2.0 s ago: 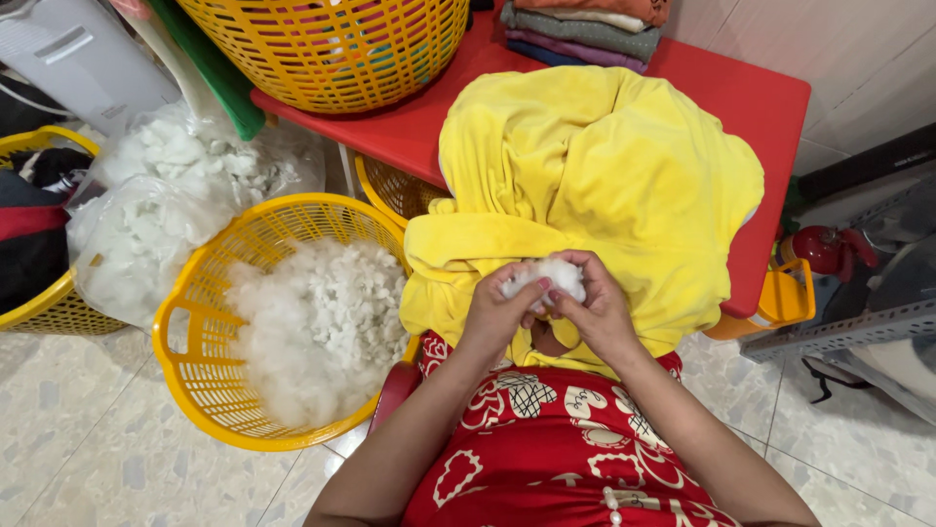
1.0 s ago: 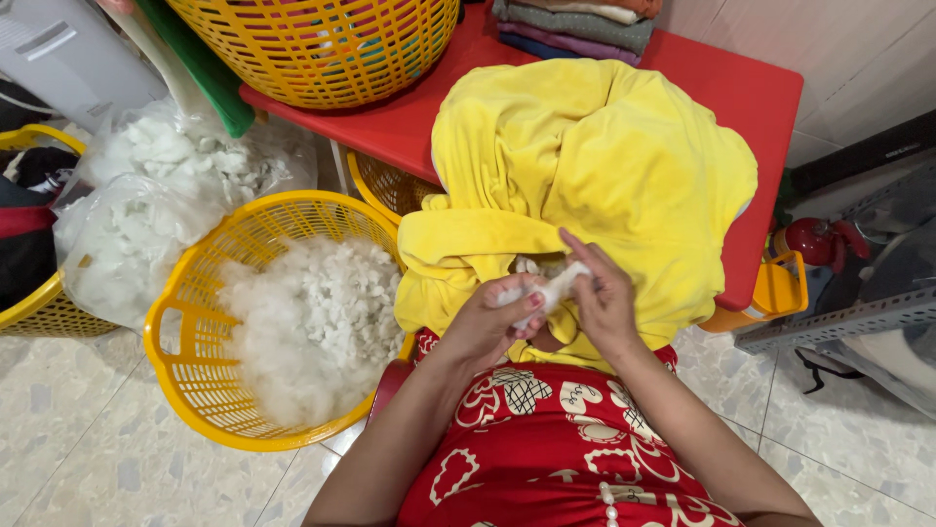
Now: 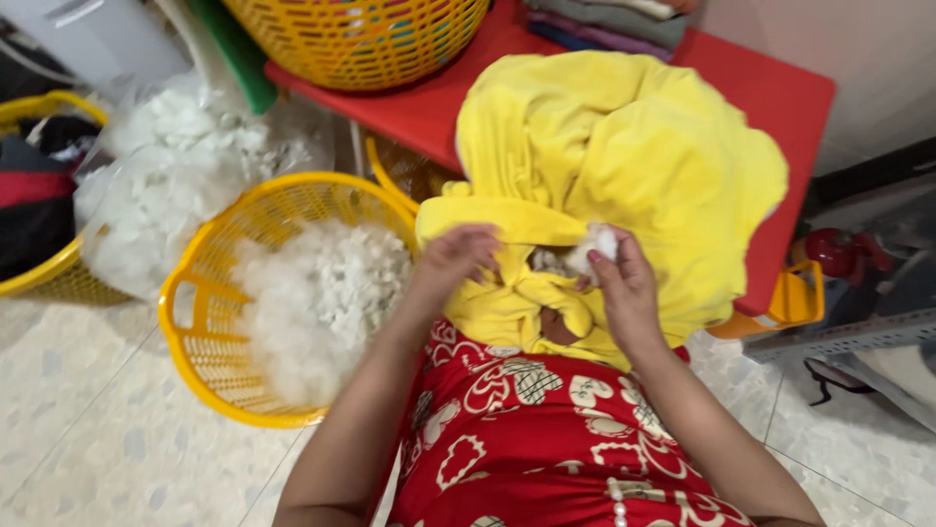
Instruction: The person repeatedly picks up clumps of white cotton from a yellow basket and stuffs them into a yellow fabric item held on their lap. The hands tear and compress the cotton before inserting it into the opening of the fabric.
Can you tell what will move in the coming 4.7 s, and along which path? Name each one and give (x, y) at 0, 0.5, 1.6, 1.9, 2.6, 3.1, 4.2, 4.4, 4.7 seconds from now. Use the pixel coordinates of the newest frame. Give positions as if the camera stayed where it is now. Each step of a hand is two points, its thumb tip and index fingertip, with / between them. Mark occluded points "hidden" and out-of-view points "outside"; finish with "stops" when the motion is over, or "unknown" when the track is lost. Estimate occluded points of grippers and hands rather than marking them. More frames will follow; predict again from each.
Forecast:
white cotton clump: (594, 250) (570, 248) (564, 258) (554, 258) (558, 257) (536, 260) hidden hidden hidden
left hand: (484, 248)/(491, 237) (564, 270)/(564, 250) (549, 266)/(547, 246) (546, 262)/(548, 256) (535, 263)/(537, 233) (519, 248)/(518, 253) (380, 318)/(336, 301) (402, 328)/(367, 304) (392, 334)/(366, 316)
right hand: (592, 254)/(597, 224) (575, 270)/(588, 220) (569, 271)/(572, 255) (562, 271)/(559, 258) (579, 266)/(577, 257) (562, 273)/(561, 267) (352, 274)/(363, 255) (352, 259)/(338, 251) (473, 274)/(456, 262)

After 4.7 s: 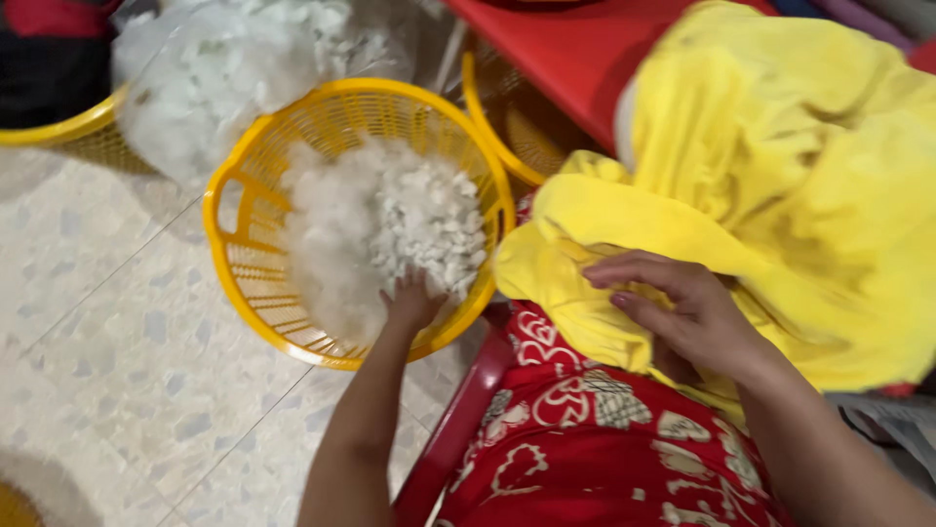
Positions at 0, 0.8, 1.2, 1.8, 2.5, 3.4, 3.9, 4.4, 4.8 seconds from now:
yellow plush fabric cover: (746, 205) (751, 206) (766, 213) (766, 215) (786, 220) (791, 228) (837, 240) stops
white cotton clump: hidden hidden (697, 324) (759, 302) (712, 328) (699, 315) (701, 313) stops
left hand: (446, 297)/(420, 269) (678, 341)/(676, 276) (664, 343)/(662, 282) (661, 339)/(652, 281) (676, 350)/(671, 337) (660, 331)/(671, 287) (696, 331)/(689, 295) (686, 305)/(677, 295) (678, 298)/(679, 293)
right hand: (614, 298)/(593, 274) (708, 356)/(706, 329) (686, 341)/(684, 292) (743, 306)/(746, 289) (701, 347)/(711, 314) (712, 312)/(707, 304) (712, 312)/(707, 305) (716, 315)/(721, 282) (698, 309)/(686, 294)

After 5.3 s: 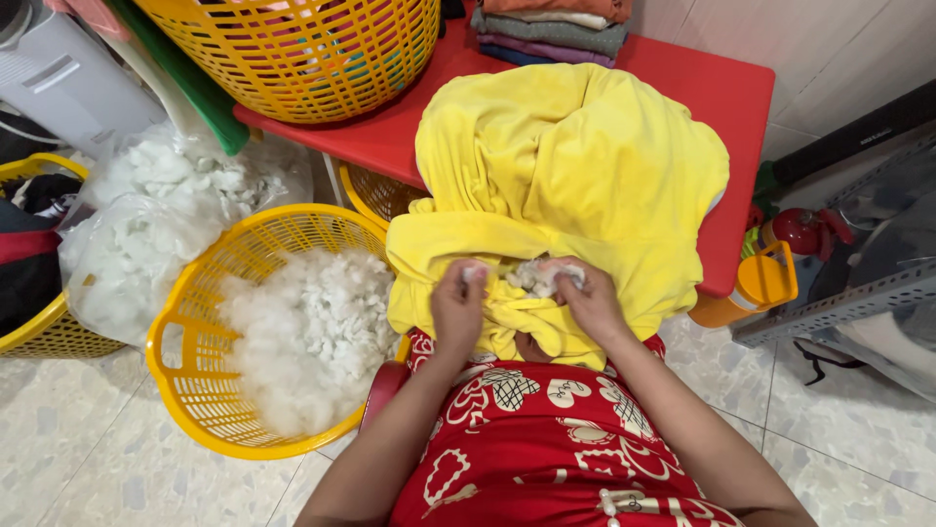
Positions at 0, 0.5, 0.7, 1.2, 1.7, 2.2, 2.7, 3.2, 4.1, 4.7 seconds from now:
white cotton clump: (553, 277) (551, 275) (551, 279) (553, 285) (565, 283) (535, 288) (530, 288) (529, 293) (570, 273) (559, 285)
left hand: (481, 269)/(483, 263) (515, 292)/(511, 269) (521, 294)/(517, 285) (469, 268)/(474, 267) (330, 288)/(331, 293) (513, 305)/(507, 276) (495, 278)/(499, 274) (512, 292)/(507, 293) (400, 258)/(398, 253) (458, 272)/(458, 255)
right hand: (560, 277)/(549, 268) (556, 283)/(543, 267) (551, 285)/(539, 270) (535, 293)/(530, 287) (547, 293)/(541, 282) (520, 306)/(529, 262) (536, 301)/(535, 274) (531, 301)/(529, 294) (569, 273)/(565, 265) (552, 285)/(549, 276)

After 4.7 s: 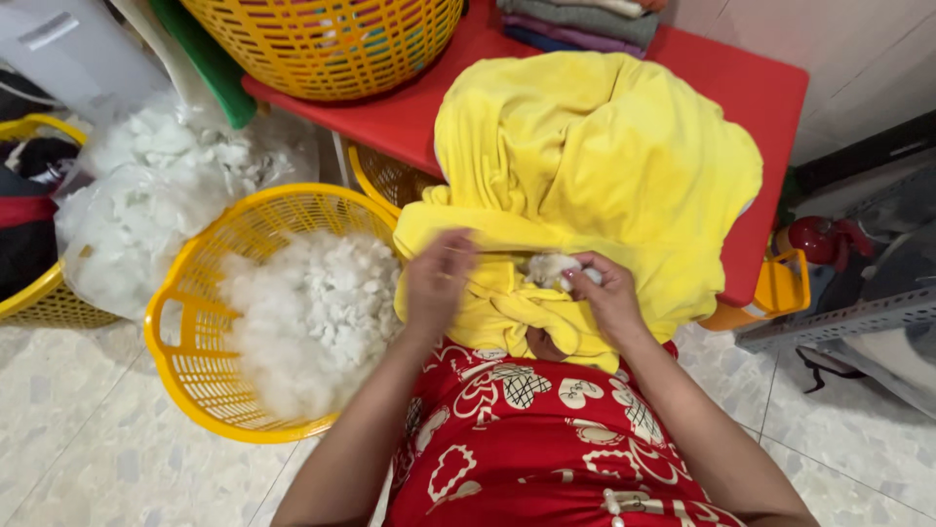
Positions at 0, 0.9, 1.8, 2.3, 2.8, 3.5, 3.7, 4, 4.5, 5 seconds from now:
white cotton clump: (573, 274) (557, 277) (536, 275) (536, 264) (557, 259) (544, 268) (540, 265) (542, 257) (632, 275) (537, 266)
left hand: (472, 254)/(472, 237) (559, 295)/(554, 278) (533, 280)/(529, 264) (513, 267)/(516, 253) (578, 272)/(556, 238) (547, 251)/(540, 254) (542, 255)/(537, 248) (560, 256)/(563, 248) (639, 285)/(655, 275) (559, 272)/(561, 254)
right hand: (566, 273)/(563, 264) (575, 276)/(568, 253) (569, 275)/(558, 272) (601, 257)/(590, 253) (606, 255)/(565, 241) (570, 291)/(558, 243) (571, 288)/(558, 246) (562, 293)/(553, 271) (546, 291)/(543, 275) (571, 270)/(574, 258)

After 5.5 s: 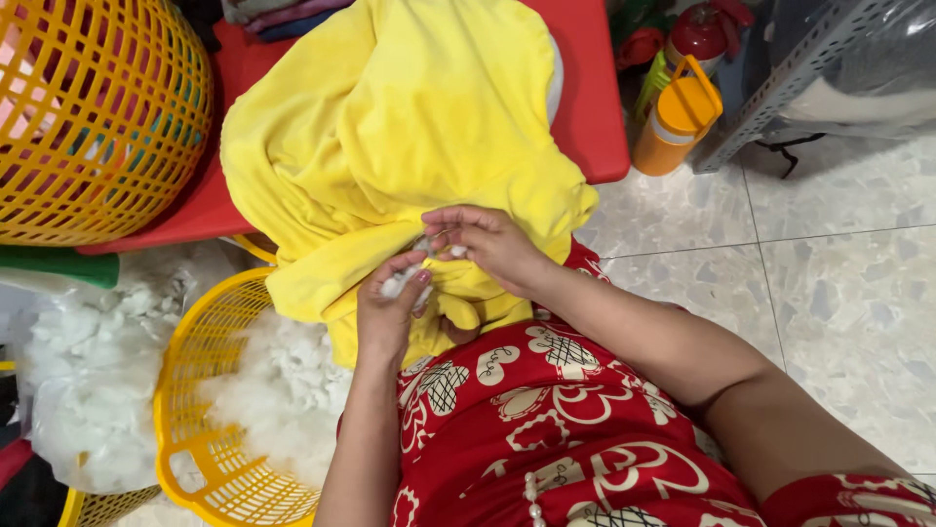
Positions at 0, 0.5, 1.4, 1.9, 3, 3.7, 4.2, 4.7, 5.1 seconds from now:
yellow plush fabric cover: (402, 158) (402, 158) (402, 158) (402, 158) (409, 170) (428, 160) stops
white cotton clump: (405, 285) (432, 266) (212, 323) hidden hidden hidden hidden hidden hidden
white cotton clump: hidden hidden hidden hidden (424, 289) (413, 282) (406, 267) (410, 271) (404, 280)
left hand: (424, 273)/(420, 257) (454, 258)/(448, 246) (221, 301)/(202, 305) (230, 334)/(194, 341) (432, 341)/(420, 326) (392, 285)/(388, 284) (399, 289)/(385, 266) (412, 292)/(403, 278) (405, 289)/(398, 273)
right hand: (453, 234)/(432, 223) (458, 211)/(426, 193) (683, 259)/(679, 256) (622, 149)/(609, 140) (434, 307)/(415, 281) (415, 289)/(414, 274) (421, 268)/(408, 245) (427, 270)/(404, 253) (408, 287)/(395, 272)

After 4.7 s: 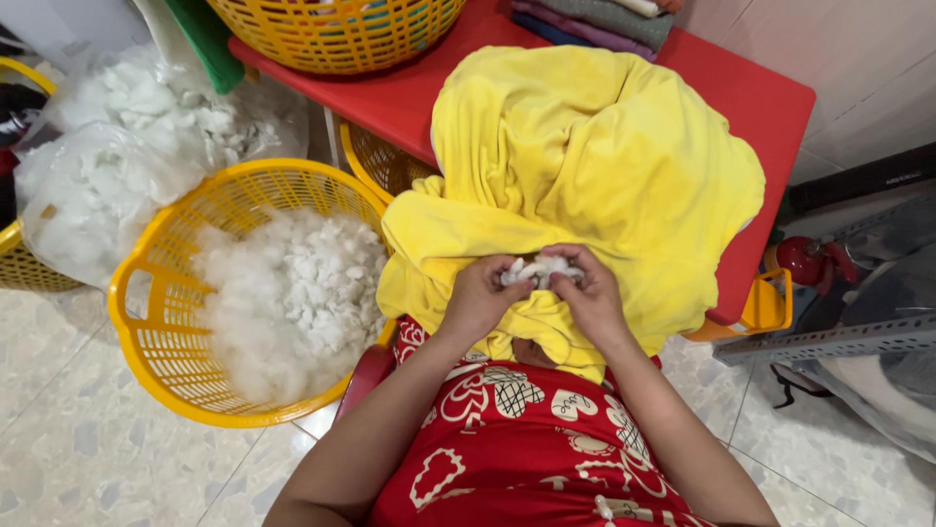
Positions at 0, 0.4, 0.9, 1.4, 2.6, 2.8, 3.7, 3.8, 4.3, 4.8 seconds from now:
white cotton clump: (540, 271) (532, 274) (469, 239) (542, 274) (520, 277) (521, 280) hidden hidden hidden hidden
left hand: (531, 288)/(526, 272) (524, 281)/(525, 265) (477, 241)/(476, 241) (541, 280)/(538, 269) (515, 268)/(517, 269) (524, 274)/(521, 272) (341, 280)/(338, 282) (346, 302)/(343, 305) (346, 330)/(330, 325) (310, 308)/(308, 305)
right hand: (552, 280)/(547, 254) (537, 282)/(534, 263) (551, 273)/(542, 269) (556, 280)/(557, 265) (529, 277)/(529, 257) (533, 277)/(535, 268) (380, 270)/(383, 264) (361, 285)/(362, 279) (356, 288)/(355, 287) (459, 249)/(439, 235)

